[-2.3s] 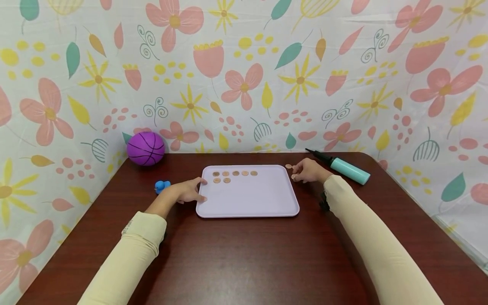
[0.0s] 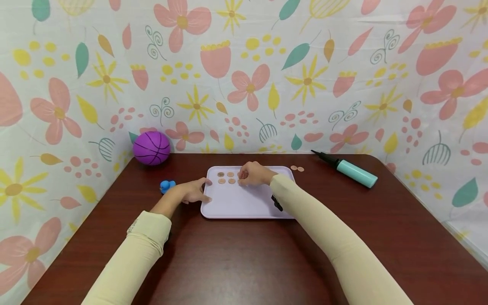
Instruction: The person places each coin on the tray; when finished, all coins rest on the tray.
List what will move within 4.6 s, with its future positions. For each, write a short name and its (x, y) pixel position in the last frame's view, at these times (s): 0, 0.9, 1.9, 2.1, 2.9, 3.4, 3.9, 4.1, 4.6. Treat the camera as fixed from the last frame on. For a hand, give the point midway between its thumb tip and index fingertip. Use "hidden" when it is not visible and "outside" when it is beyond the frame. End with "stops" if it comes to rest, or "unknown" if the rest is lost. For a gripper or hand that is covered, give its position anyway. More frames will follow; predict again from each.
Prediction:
right hand: (247, 182) (295, 166) (300, 169) (301, 169) (303, 173) (301, 173) (302, 173) (303, 174) (299, 170)

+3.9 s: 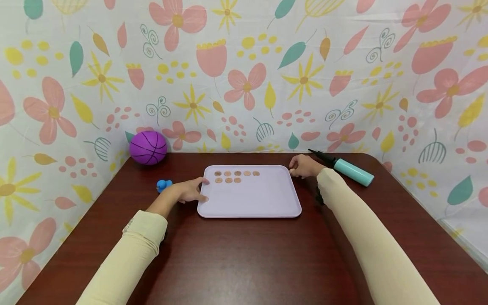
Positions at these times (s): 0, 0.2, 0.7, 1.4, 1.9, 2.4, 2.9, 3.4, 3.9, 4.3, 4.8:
copper coin: (292, 171) (293, 172) (290, 169) (260, 175) (249, 180) stops
copper coin: (299, 168) (299, 168) (299, 168) (299, 168) (299, 168) (299, 168) (300, 168) (300, 168) (298, 170) (298, 173) (287, 171)
right hand: (299, 172) (300, 173) (296, 169) (267, 176) (255, 180) (256, 178) (292, 165) (308, 167) (307, 170) (305, 174) (292, 173)

